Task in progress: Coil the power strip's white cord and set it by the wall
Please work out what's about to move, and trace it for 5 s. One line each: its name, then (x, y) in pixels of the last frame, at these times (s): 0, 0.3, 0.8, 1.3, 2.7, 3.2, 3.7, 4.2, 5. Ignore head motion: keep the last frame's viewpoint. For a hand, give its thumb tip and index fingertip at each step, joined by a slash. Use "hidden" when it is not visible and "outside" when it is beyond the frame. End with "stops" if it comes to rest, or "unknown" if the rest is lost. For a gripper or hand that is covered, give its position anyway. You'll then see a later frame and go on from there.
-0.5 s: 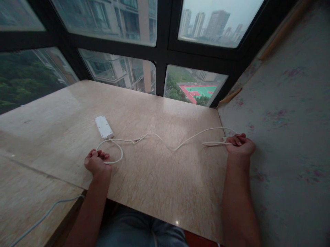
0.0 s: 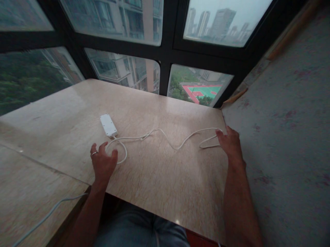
white power strip: (108, 125) (108, 125) (108, 125) (108, 125) (108, 125) (108, 125) (108, 125) (108, 125) (128, 154)
white power cord with plug: (168, 141) (166, 143) (161, 138) (161, 145) (142, 175) (137, 189) (159, 183) (154, 182) (168, 193)
left hand: (116, 148)/(110, 143) (143, 142)/(139, 135) (145, 148)/(147, 146) (137, 148)/(137, 147) (131, 187)/(136, 182) (127, 187)/(131, 192) (132, 178)/(138, 181) (138, 177)/(143, 183) (131, 172)/(136, 178)
right hand: (217, 130)/(222, 127) (191, 131)/(192, 122) (169, 140)/(166, 143) (184, 148)/(182, 150) (147, 188)/(147, 171) (143, 197)/(146, 183) (184, 195)/(189, 188) (153, 189)/(154, 172) (214, 181)/(212, 178)

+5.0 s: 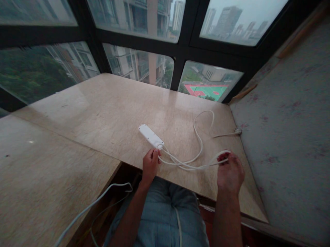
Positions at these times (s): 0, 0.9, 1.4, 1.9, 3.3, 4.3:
white power strip: (151, 137) (150, 137) (160, 141) (180, 157) (150, 128) (130, 135)
white power cord with plug: (191, 165) (192, 161) (194, 165) (196, 166) (179, 143) (175, 142)
left hand: (157, 149)/(160, 156) (158, 149)/(161, 155) (157, 148)/(161, 151) (156, 148)/(159, 149) (157, 136)/(147, 125) (130, 134)/(130, 136)
right hand: (230, 154)/(228, 153) (171, 158)/(169, 157) (183, 156)/(177, 157) (209, 159)/(204, 159) (167, 103)/(164, 107) (177, 119)/(178, 117)

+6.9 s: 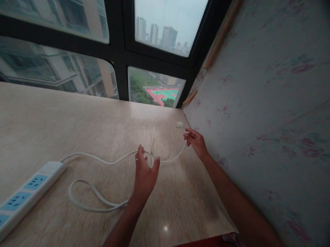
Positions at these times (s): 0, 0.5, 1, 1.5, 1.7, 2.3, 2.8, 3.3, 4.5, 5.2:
white power cord with plug: (151, 161) (157, 159) (158, 152) (162, 148) (162, 145) (157, 126) (155, 122) (154, 119) (152, 120) (160, 121)
left hand: (157, 157)/(142, 145) (152, 144)/(157, 135) (157, 132)/(161, 127) (171, 133)/(169, 135) (168, 126)/(167, 132) (143, 111)/(146, 114) (137, 110)/(141, 110) (140, 115)/(144, 114) (156, 124)/(151, 124) (147, 114)/(144, 113)
right hand: (184, 134)/(183, 129) (184, 137)/(181, 132) (172, 130)/(167, 125) (167, 129)/(163, 132) (167, 126)/(166, 118) (166, 128)/(159, 126) (160, 152)/(153, 151) (164, 129)/(162, 129) (159, 126)/(160, 119) (174, 119)/(170, 116)

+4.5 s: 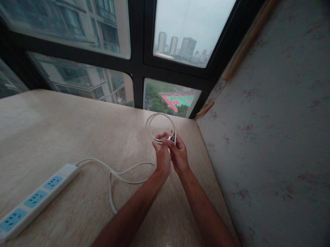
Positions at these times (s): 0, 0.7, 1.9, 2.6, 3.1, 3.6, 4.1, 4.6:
white power cord with plug: (161, 134) (170, 136) (175, 159) (181, 156) (179, 148) (174, 142) (164, 137) (172, 138)
left hand: (165, 137)/(161, 137) (156, 129)/(154, 126) (175, 139)/(173, 148) (173, 139)/(173, 146) (168, 134)/(170, 141) (158, 127)/(161, 134) (149, 130)/(154, 136) (162, 135)/(164, 138)
right hand: (168, 141)/(170, 133) (185, 135)/(181, 130) (184, 141)/(181, 138) (193, 135)/(182, 137) (195, 162)/(180, 156) (174, 165)/(169, 165) (177, 139)/(170, 137) (183, 133)/(180, 134)

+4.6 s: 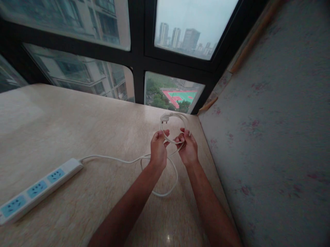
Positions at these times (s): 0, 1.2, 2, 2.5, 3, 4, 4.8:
white power cord with plug: (174, 134) (198, 142) (197, 160) (189, 174) (170, 164) (142, 155) (126, 161)
left hand: (163, 131)/(165, 133) (127, 177)/(128, 183) (144, 173)/(144, 152) (187, 158)/(184, 169) (148, 141)/(152, 167) (102, 154)/(110, 191) (87, 161)/(103, 187)
right hand: (185, 129)/(182, 130) (225, 126)/(222, 129) (217, 139)/(210, 144) (193, 149)/(187, 156) (192, 145)/(180, 140) (138, 189)/(136, 186) (157, 162)/(149, 156)

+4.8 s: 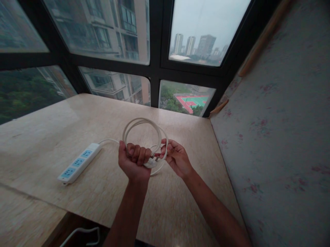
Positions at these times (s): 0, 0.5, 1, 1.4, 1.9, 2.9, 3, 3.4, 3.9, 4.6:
white power cord with plug: (145, 143) (139, 141) (140, 139) (148, 139) (152, 145) (171, 149) (170, 153) (168, 169) (166, 179) (163, 185)
left hand: (122, 139)/(131, 156) (122, 140)/(132, 154) (124, 141)/(136, 157) (140, 140)/(153, 149) (153, 150)/(159, 146) (154, 149)/(159, 149) (156, 150)/(161, 150) (163, 160)/(165, 149) (166, 168)/(165, 173) (166, 165)/(161, 178)
right hand: (167, 146)/(162, 143) (156, 154)/(154, 146) (158, 155)/(154, 147) (173, 142)/(161, 140) (167, 145)/(166, 141) (184, 135)/(191, 144) (182, 138)/(189, 147) (175, 149)/(170, 151) (164, 167)/(164, 168) (159, 185)/(155, 175)

